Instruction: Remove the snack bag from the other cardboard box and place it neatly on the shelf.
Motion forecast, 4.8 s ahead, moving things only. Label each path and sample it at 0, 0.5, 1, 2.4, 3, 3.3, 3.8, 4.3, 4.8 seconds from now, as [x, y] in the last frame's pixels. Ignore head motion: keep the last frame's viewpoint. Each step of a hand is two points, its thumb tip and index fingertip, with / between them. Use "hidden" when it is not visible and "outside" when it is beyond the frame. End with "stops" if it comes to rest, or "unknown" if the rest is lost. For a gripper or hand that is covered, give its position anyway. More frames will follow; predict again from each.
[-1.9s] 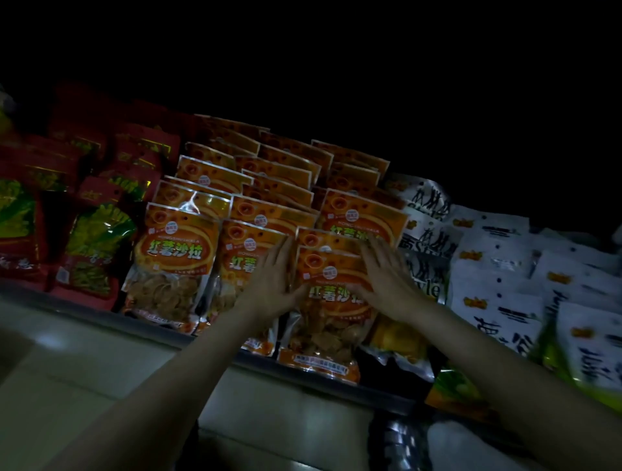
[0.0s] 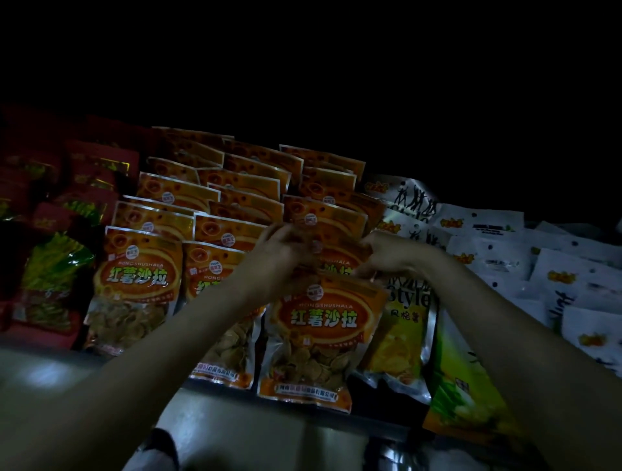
orange sweet potato snack bag: [326, 233] [343, 251] [331, 245] stops
orange sweet potato snack bag: [350, 204] [325, 216] [335, 214] stops
orange sweet potato snack bag: [324, 161] [324, 161] [324, 161] [324, 161] [324, 161] [341, 166] [327, 164] [328, 148] [344, 172]
right hand: [347, 276]/[347, 257] [359, 228]/[367, 223] [378, 226]/[373, 227] [390, 182]/[387, 178] [388, 188]/[383, 177] [356, 174]/[359, 162] [357, 161]/[353, 161] [374, 147]/[372, 124] [388, 177]/[373, 159]

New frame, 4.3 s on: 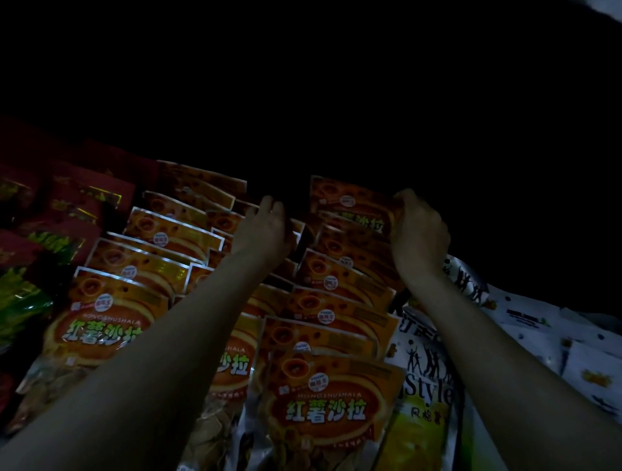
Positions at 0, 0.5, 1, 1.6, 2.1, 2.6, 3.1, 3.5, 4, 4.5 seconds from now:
orange sweet potato snack bag: [326, 416] [326, 416] [326, 416] [326, 431] [320, 427] [322, 427] [324, 429] [322, 418] [320, 417] [306, 434]
orange sweet potato snack bag: [321, 340] [321, 340] [321, 340] [338, 354] [377, 402] [377, 402] [377, 402] [377, 402] [346, 331] [350, 351]
orange sweet potato snack bag: [342, 316] [342, 316] [342, 316] [331, 310] [317, 311] [351, 316] [349, 316] [331, 308] [342, 297] [360, 329]
orange sweet potato snack bag: [345, 282] [345, 282] [345, 282] [345, 282] [345, 282] [346, 284] [362, 298] stops
orange sweet potato snack bag: [355, 209] [368, 235] [374, 230] stops
left hand: [288, 231]/[277, 200] [309, 232]/[311, 190] [293, 315]/[274, 285] [306, 388]/[290, 315] [300, 401]/[287, 322] [318, 381]/[305, 309] [306, 401]/[272, 325] [305, 419]/[280, 360] [282, 380]/[279, 358] [271, 400]/[259, 371]
right hand: [402, 213]/[401, 189] [411, 245]/[395, 223] [401, 302]/[395, 281] [356, 338]/[350, 328] [318, 303]/[319, 296] [363, 265]/[355, 298] [391, 306]/[387, 292] [356, 319]/[349, 309] [375, 332]/[375, 339] [312, 453]/[317, 404]

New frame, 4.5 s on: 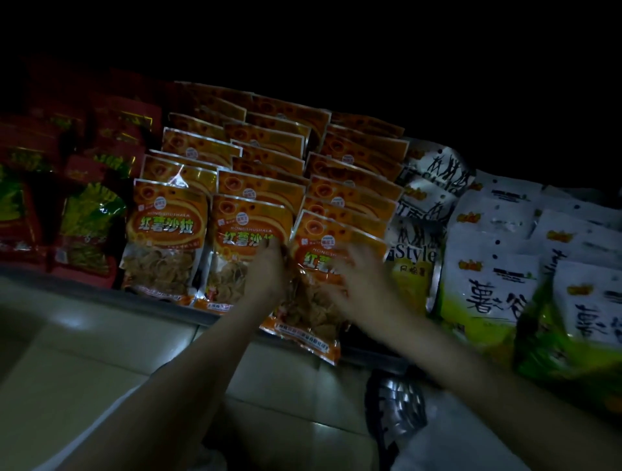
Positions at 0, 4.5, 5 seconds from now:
orange sweet potato snack bag: [321, 286] [345, 265] [345, 265]
silver and yellow Style snack bag: [413, 272] [429, 274] [434, 278]
right hand: [320, 278]/[323, 255] [394, 241]/[412, 200] [411, 242]/[414, 231]

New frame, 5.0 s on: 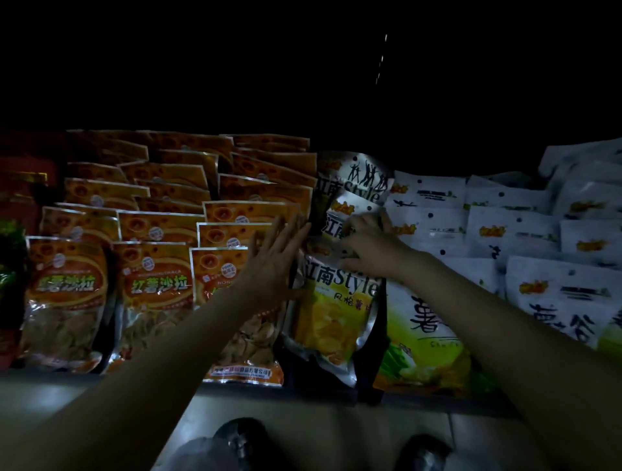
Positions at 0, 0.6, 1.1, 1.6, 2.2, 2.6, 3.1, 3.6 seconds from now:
silver and yellow Style snack bag: [332, 306] [328, 303] [327, 295] [339, 273] [340, 252] [338, 273] stops
silver and yellow Style snack bag: [345, 212] [330, 215] [348, 218] [351, 210] [338, 192] [345, 201] [340, 202] [350, 219]
silver and yellow Style snack bag: [354, 177] [354, 177] [349, 179] [351, 175] [348, 156] [350, 156] [348, 172] [358, 187]
left hand: [311, 292]/[304, 215] [300, 241]/[301, 238] [310, 237]/[308, 228] [335, 214]/[329, 212] [310, 201]/[308, 196] [307, 198]/[307, 186] [304, 207]/[307, 187] [333, 205]/[315, 163]
right hand: [338, 259]/[343, 247] [341, 189]/[326, 167] [367, 193]/[366, 169] [375, 194]/[384, 198] [374, 159]/[383, 135] [380, 198]/[383, 203] [371, 186]/[369, 171] [385, 200]/[375, 182]

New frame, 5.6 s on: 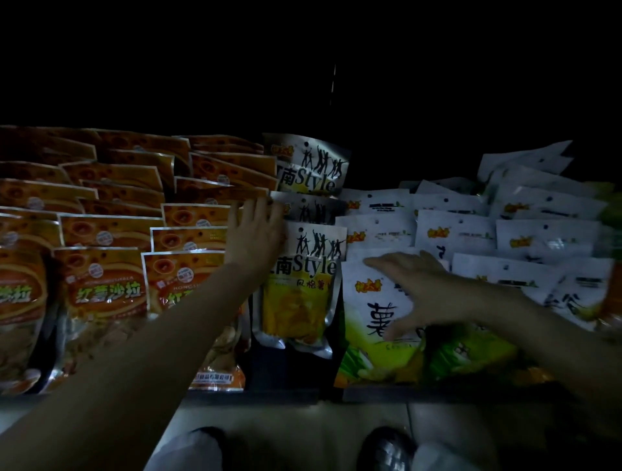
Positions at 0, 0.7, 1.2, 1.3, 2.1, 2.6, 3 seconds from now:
silver and yellow Style snack bag: [299, 286] [341, 283] stops
white and green snack bag: [377, 231] [388, 225] [389, 233] [389, 233] [394, 232] [387, 232] [386, 229]
white and green snack bag: [375, 202] [375, 202] [361, 204] [364, 204] [401, 195] stops
white and green snack bag: hidden hidden hidden hidden [386, 184] [387, 178] [385, 161]
left hand: [277, 235]/[274, 202] [373, 254]/[357, 204] [379, 274]/[353, 207] [382, 273]/[356, 209] [375, 276]/[366, 209] [360, 218]/[356, 213] [354, 209]/[350, 205]
right hand: [375, 335]/[362, 257] [387, 233]/[388, 209] [354, 210]/[366, 184] [361, 209]/[370, 187] [406, 187]/[406, 169] [402, 187]/[403, 168] [409, 171]/[422, 137]

